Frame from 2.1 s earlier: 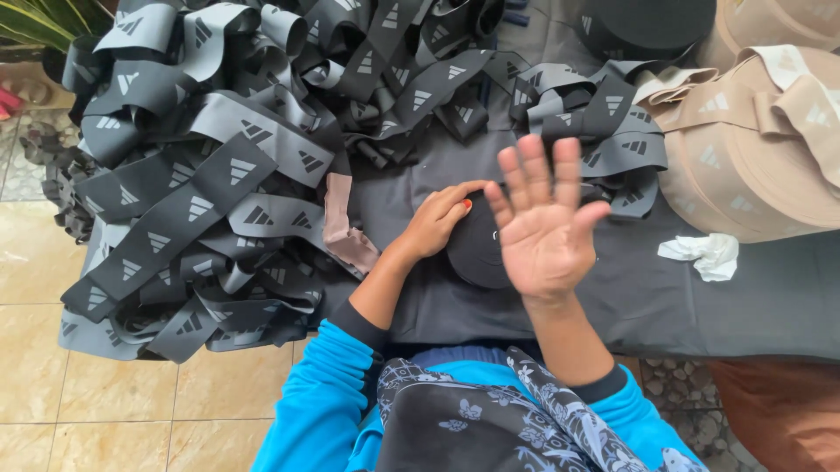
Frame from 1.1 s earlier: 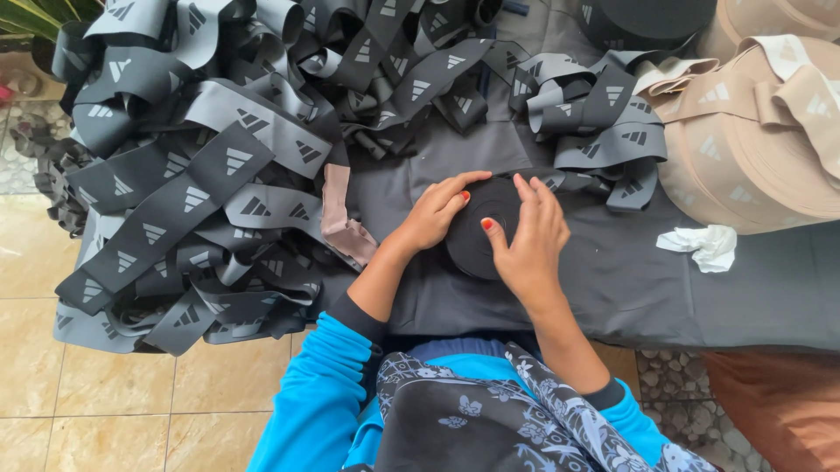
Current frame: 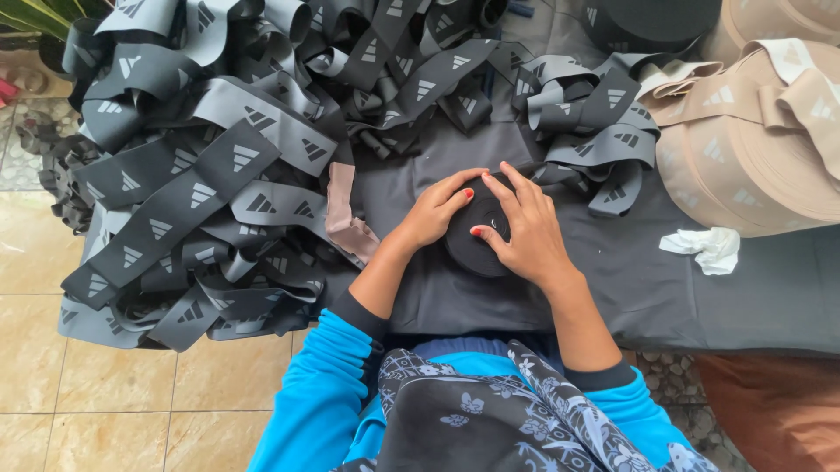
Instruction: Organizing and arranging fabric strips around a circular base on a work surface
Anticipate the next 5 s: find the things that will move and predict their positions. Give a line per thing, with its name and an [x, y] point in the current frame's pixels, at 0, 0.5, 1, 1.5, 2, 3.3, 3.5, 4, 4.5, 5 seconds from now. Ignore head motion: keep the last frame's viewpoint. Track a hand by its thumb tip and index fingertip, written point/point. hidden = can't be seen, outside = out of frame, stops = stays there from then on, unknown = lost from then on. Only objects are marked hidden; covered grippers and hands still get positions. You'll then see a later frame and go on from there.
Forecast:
right hand: [471, 228]/[484, 174] [472, 229]/[484, 178] [470, 229]/[486, 177] [470, 231]/[486, 179] [476, 222]/[507, 172] [490, 214]/[509, 178] [490, 214]/[509, 178] [490, 214]/[506, 179] [491, 214]/[503, 180] [503, 210]/[511, 179]

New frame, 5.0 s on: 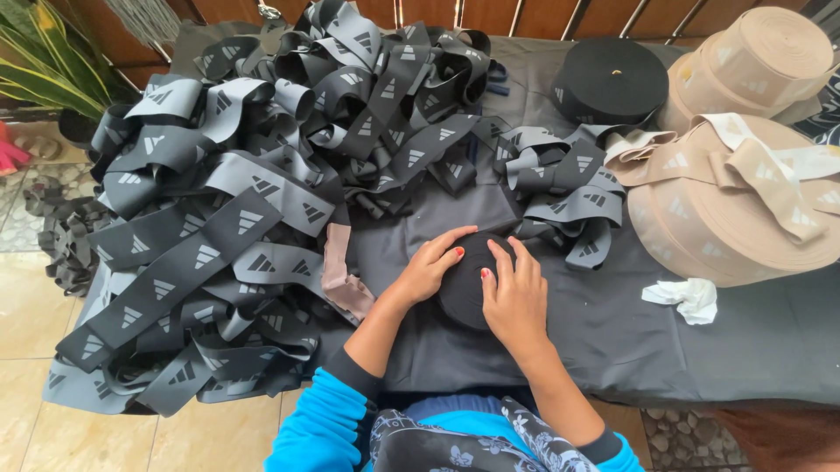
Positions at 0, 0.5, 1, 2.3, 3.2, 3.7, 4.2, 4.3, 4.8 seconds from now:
black elastic band roll: [478, 279] [475, 279] [483, 280] [477, 276] [470, 251] [458, 257] [452, 264] stops
loose gray-black logo strip: [564, 187] [564, 187] [564, 187] [564, 187] [564, 187] [564, 187] [564, 187] [564, 187] [553, 201]
left hand: [459, 251]/[475, 230] [456, 253]/[473, 230] [461, 255]/[476, 234] [447, 250]/[466, 227] [431, 217]/[432, 192] [424, 224]/[436, 214] [501, 294]/[462, 221] [504, 294]/[466, 222] [496, 288]/[481, 224]
right hand: [485, 271]/[491, 242] [466, 274]/[488, 243] [477, 274]/[510, 242] [510, 317]/[526, 263] [476, 253]/[500, 206] [490, 260]/[517, 211] [517, 276]/[529, 230] [520, 277]/[530, 231] [523, 259]/[521, 236]

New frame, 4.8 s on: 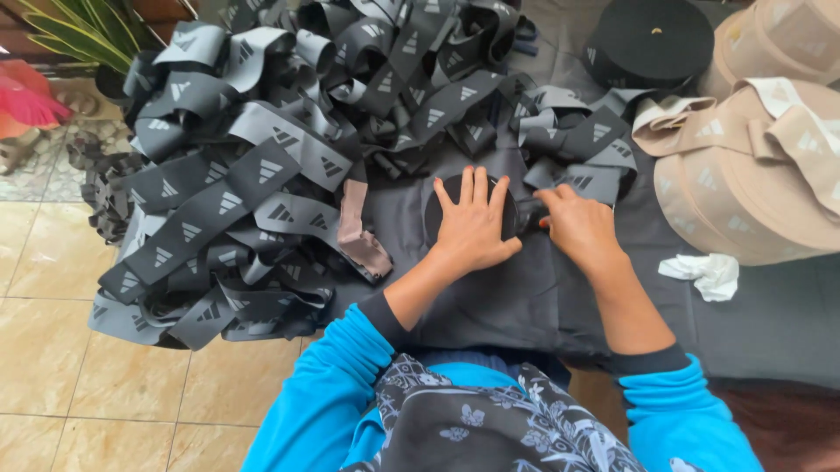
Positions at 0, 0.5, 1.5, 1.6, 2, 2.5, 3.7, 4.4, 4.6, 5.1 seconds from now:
left hand: [514, 244]/[502, 180] [514, 246]/[507, 182] [510, 248]/[504, 181] [509, 247]/[504, 183] [510, 251]/[507, 184] [497, 268]/[526, 226] [488, 267]/[526, 223] [488, 269]/[527, 228] [490, 268]/[526, 219] [488, 269]/[525, 221]
right hand: [544, 221]/[543, 198] [573, 203]/[569, 194] [570, 230]/[563, 213] [573, 220]/[567, 204] [564, 178]/[564, 181] [577, 194]/[572, 167] [613, 181]/[615, 129] [561, 231]/[542, 228] [567, 204]/[561, 198] [584, 212]/[561, 163]

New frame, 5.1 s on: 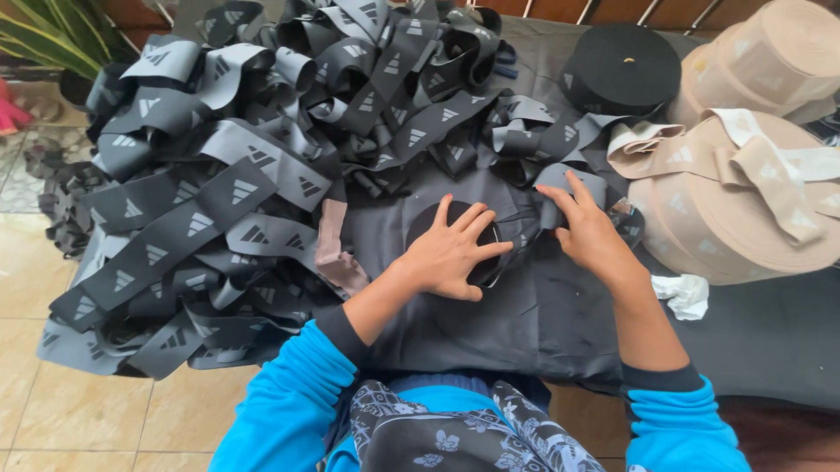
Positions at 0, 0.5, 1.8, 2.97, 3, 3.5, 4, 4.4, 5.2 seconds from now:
black elastic band roll: [454, 245] [455, 245] [456, 245] [456, 247] [456, 247] [458, 249] [458, 252] [455, 248] [486, 261]
loose gray-black logo strip: [566, 174] [562, 172] [553, 161] [533, 162] stops
left hand: [470, 293]/[507, 245] [470, 290]/[504, 245] [473, 291]/[504, 241] [487, 283]/[513, 220] [488, 284]/[512, 220] [492, 289]/[500, 226] [497, 293]/[496, 224] [491, 278]/[500, 220] [447, 239]/[440, 198]
right hand: [564, 235]/[541, 187] [504, 251]/[505, 230] [594, 168]/[610, 163] [523, 276]/[524, 273] [515, 284]/[519, 278] [480, 311]/[501, 279] [508, 288]/[512, 260] [522, 267]/[505, 249] [528, 258]/[526, 239]

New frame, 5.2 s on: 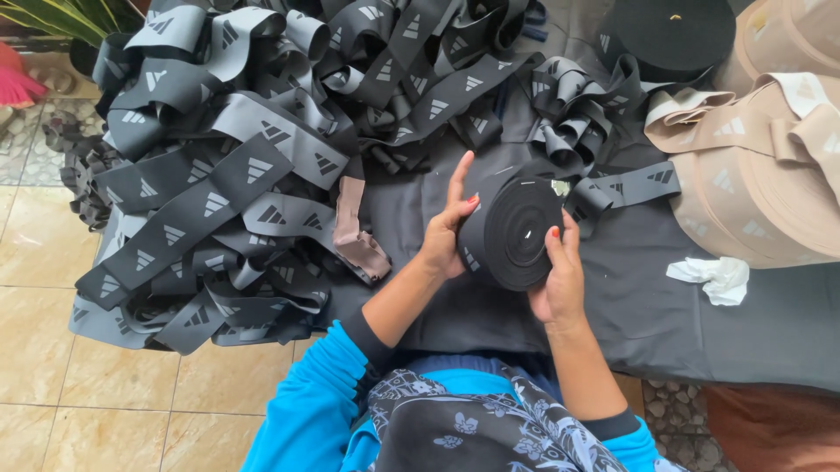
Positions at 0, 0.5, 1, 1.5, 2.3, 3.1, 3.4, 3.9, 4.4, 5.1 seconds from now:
black elastic band roll: [513, 231] [498, 222] [490, 223] [489, 225] [491, 230] [504, 223] [521, 210] [528, 206] [514, 219] [506, 223]
left hand: [473, 207]/[466, 162] [444, 209]/[462, 193] [451, 202]/[466, 178] [467, 187]/[483, 175] [492, 201]/[498, 181] [493, 190]/[490, 173] [500, 183]/[498, 168] [486, 160]/[500, 176] [504, 197]/[498, 174] [488, 188]/[480, 180]
right hand: [560, 229]/[557, 208] [520, 211]/[536, 185] [503, 201]/[511, 174] [493, 197]/[520, 161] [506, 213]/[549, 185] [526, 243]/[550, 217] [522, 221]/[566, 181] [496, 223]/[479, 207] [473, 276]/[512, 199] [478, 269]/[511, 184]

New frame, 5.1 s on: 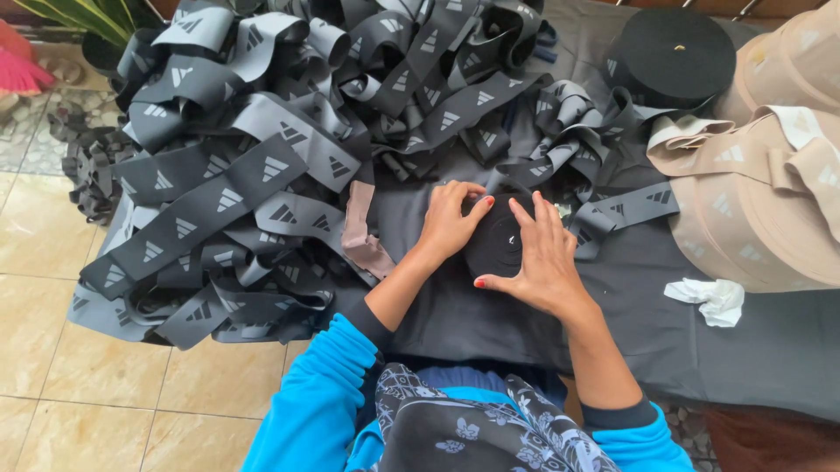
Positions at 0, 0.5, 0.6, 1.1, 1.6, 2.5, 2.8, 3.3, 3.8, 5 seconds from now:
black elastic band roll: [507, 240] [509, 240] [510, 241] [488, 236] [487, 237] [488, 238] [484, 234] [488, 237] [481, 237] [486, 225]
loose gray-black logo strip: [576, 142] [576, 142] [576, 142] [576, 142] [576, 142] [575, 158] [576, 154] [568, 176] [567, 186] [560, 198]
left hand: [490, 205]/[483, 197] [482, 252]/[469, 213] [480, 245]/[470, 206] [470, 192]/[488, 189] [482, 193]/[490, 189] [503, 289]/[526, 209] [532, 291]/[519, 210] [505, 294]/[528, 226] [523, 288]/[519, 220] [491, 268]/[515, 233]
right hand: [478, 284]/[514, 202] [503, 246]/[541, 192] [540, 222]/[563, 199] [519, 275]/[538, 247] [529, 257]/[539, 231] [530, 240]/[528, 229] [531, 238]/[531, 224] [533, 240]/[532, 230] [529, 244]/[529, 230] [538, 238]/[528, 229]

